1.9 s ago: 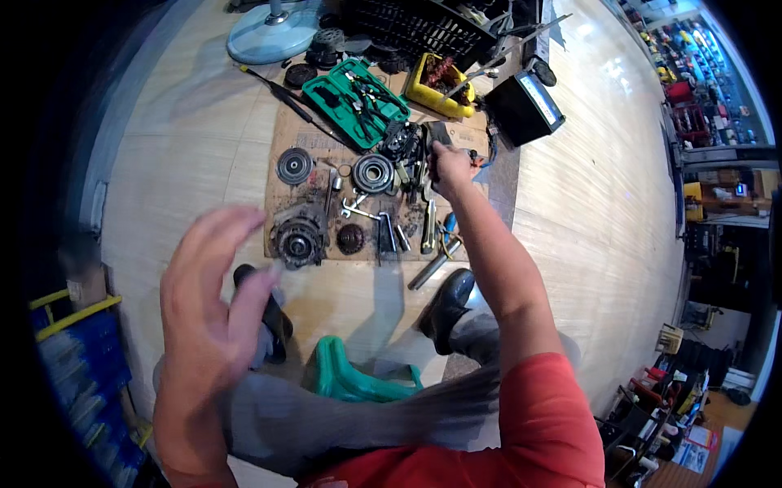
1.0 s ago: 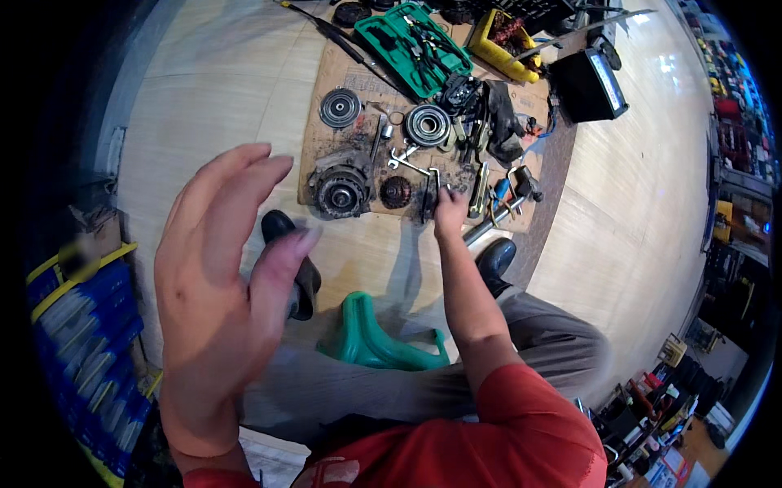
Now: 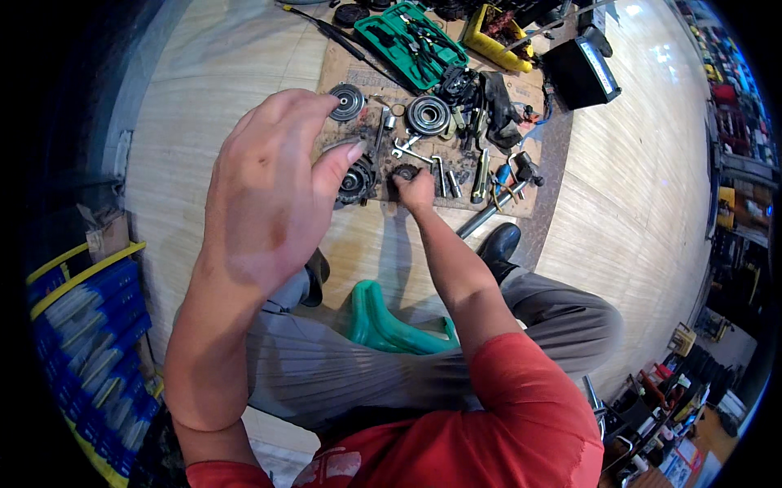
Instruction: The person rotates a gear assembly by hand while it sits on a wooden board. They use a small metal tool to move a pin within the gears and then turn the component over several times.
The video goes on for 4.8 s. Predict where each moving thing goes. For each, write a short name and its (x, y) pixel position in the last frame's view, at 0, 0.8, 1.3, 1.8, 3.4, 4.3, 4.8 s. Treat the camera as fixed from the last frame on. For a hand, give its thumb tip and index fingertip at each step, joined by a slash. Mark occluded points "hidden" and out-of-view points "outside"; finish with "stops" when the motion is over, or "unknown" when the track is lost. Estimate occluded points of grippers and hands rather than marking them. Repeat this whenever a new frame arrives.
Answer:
dark toothed gear rotor with copper windings: (404, 176) (510, 282) (490, 264) (535, 262) (505, 227) (510, 238) (513, 232)
left hand: (339, 148)/(327, 102) (463, 222)/(471, 200) (429, 199)/(459, 207) (490, 258)/(487, 195) (449, 215)/(458, 180) (465, 249)/(463, 180) (468, 238)/(459, 177)
right hand: (396, 177)/(415, 172) (511, 225)/(469, 246) (499, 238)/(454, 247) (519, 247)/(496, 208) (522, 227)/(510, 189) (506, 235)/(499, 199) (506, 227)/(496, 200)

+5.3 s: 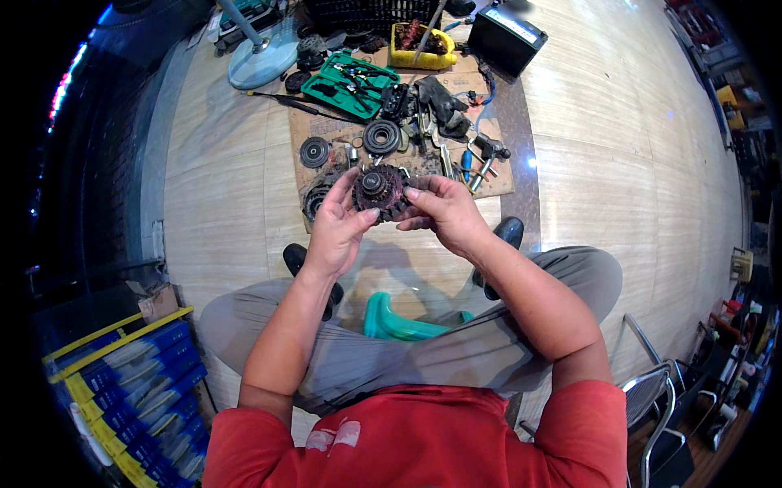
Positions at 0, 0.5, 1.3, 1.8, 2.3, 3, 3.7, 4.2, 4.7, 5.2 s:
dark toothed gear rotor with copper windings: (380, 192) (385, 200) (388, 214) (388, 215) (390, 214) (392, 191) (387, 194) (383, 193) (376, 190) (376, 189)
left hand: (375, 212)/(367, 172) (353, 193)/(382, 195) (352, 190)/(392, 222) (356, 189)/(391, 224) (359, 188)/(392, 220) (370, 205)/(368, 181) (373, 212)/(363, 180) (364, 212)/(361, 175) (358, 200)/(355, 173) (353, 198)/(361, 179)
right hand: (409, 190)/(401, 189) (406, 191)/(397, 185) (413, 190)/(404, 208) (410, 201)/(404, 212) (409, 203)/(405, 216) (417, 186)/(399, 195) (409, 198)/(395, 198) stops

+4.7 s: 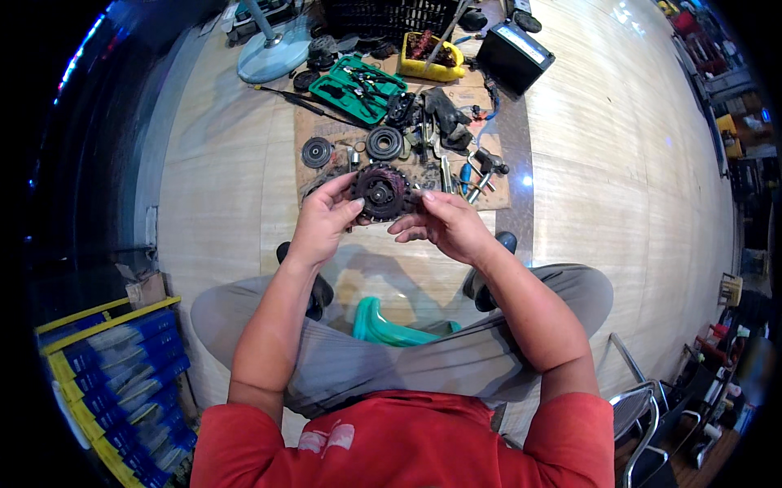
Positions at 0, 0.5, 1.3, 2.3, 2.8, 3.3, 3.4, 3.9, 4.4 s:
dark toothed gear rotor with copper windings: (381, 193) (381, 192) (389, 196) (380, 203) (378, 208) (367, 203) (366, 204) (382, 204) (387, 210)
left hand: (363, 201)/(361, 175) (358, 199)/(367, 181) (372, 207)/(375, 184) (349, 198)/(382, 188) (348, 218)/(388, 183) (359, 231)/(368, 166) (364, 236)/(365, 165) (384, 239)/(383, 168) (380, 234)/(384, 173)
right hand: (427, 192)/(398, 199) (421, 194)/(395, 201) (408, 202)/(402, 198) (402, 232)/(402, 196) (400, 245)/(410, 206) (393, 243)/(385, 223) (400, 238)/(379, 225) (417, 222)/(394, 201) (418, 229)/(395, 200)

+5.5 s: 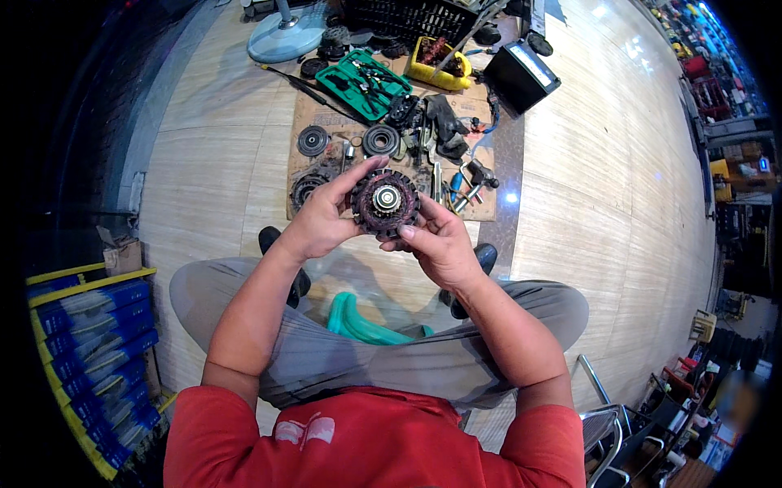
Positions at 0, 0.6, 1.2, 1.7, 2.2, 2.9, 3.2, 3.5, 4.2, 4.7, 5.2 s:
left hand: (376, 227)/(380, 156) (376, 228)/(383, 165) (377, 226)/(379, 162) (377, 225)/(377, 166) (379, 230)/(381, 164) (377, 222)/(381, 169) (379, 225)/(381, 166) (381, 227)/(383, 165) (372, 225)/(382, 165) (373, 221)/(381, 165) (369, 210)/(376, 174)
right hand: (402, 229)/(395, 192) (404, 222)/(402, 190) (417, 214)/(399, 191) (414, 215)/(397, 199) (415, 216)/(399, 195) (418, 213)/(400, 200) (417, 214)/(401, 197) (420, 215)/(401, 197) (415, 217)/(396, 198) (410, 222)/(396, 198) (399, 223)/(401, 192)

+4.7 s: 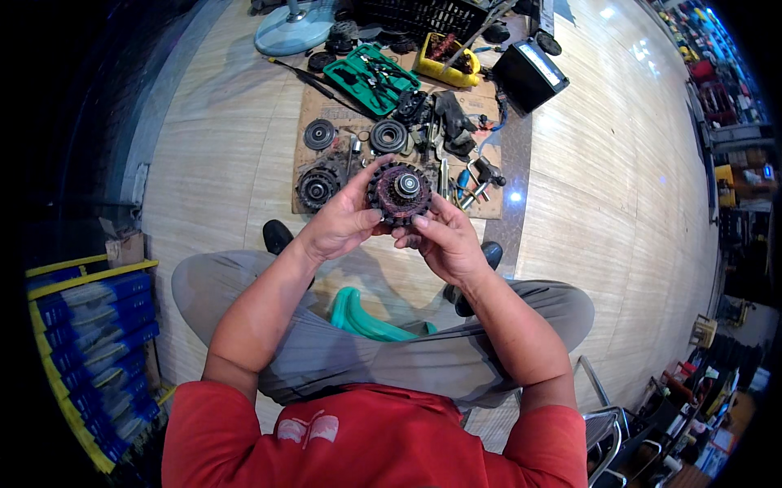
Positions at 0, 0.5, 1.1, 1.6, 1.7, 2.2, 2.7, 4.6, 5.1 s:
dark toothed gear rotor with copper windings: (400, 194) (398, 193) (396, 204) (396, 206) (397, 205) (400, 191) (388, 194) (350, 159) (365, 158)
left hand: (382, 215)/(391, 159) (377, 204)/(384, 168) (375, 214)/(384, 179) (376, 212)/(388, 182) (376, 211)/(387, 179) (394, 223)/(388, 163) (382, 215)/(385, 171) (348, 174)/(340, 144) (366, 201)/(358, 122)
right hand: (419, 217)/(405, 192) (407, 218)/(409, 187) (403, 223)/(402, 198) (402, 222)/(400, 203) (404, 221)/(402, 202) (417, 210)/(407, 196) (401, 218)/(392, 203) (457, 102)/(460, 101) (452, 145)/(446, 134)

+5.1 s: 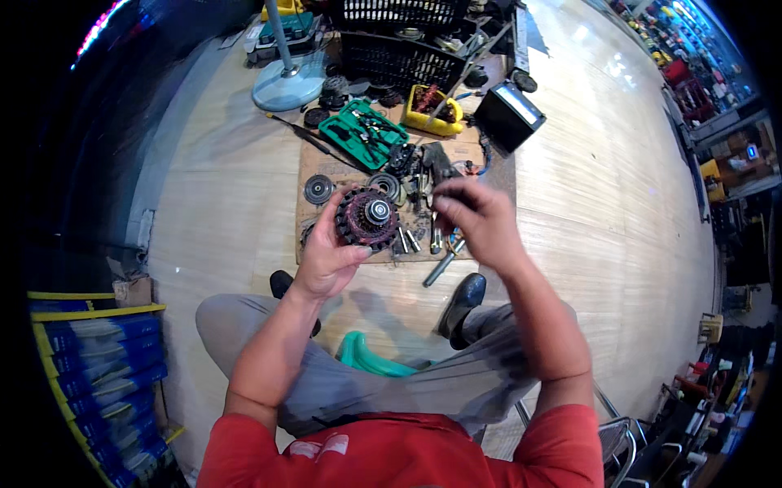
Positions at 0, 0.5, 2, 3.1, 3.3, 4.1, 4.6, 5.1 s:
dark toothed gear rotor with copper windings: (367, 218) (372, 229) stops
small thin metal tool: (435, 194) (396, 247) (392, 244) (396, 247) (397, 245) (400, 245) (396, 244) (391, 244)
left hand: (370, 255)/(358, 186) (371, 261)/(362, 196) (384, 262)/(362, 198) (387, 267)/(364, 198) (388, 267)/(364, 197) (383, 262)/(367, 199) (390, 267)/(367, 200) (379, 259)/(365, 200)
right hand: (438, 202)/(433, 193) (402, 258)/(403, 245) (398, 253)/(402, 242) (407, 255)/(407, 246) (405, 254)/(406, 243) (407, 255)/(410, 245) (405, 256)/(408, 246) (397, 254)/(401, 244)

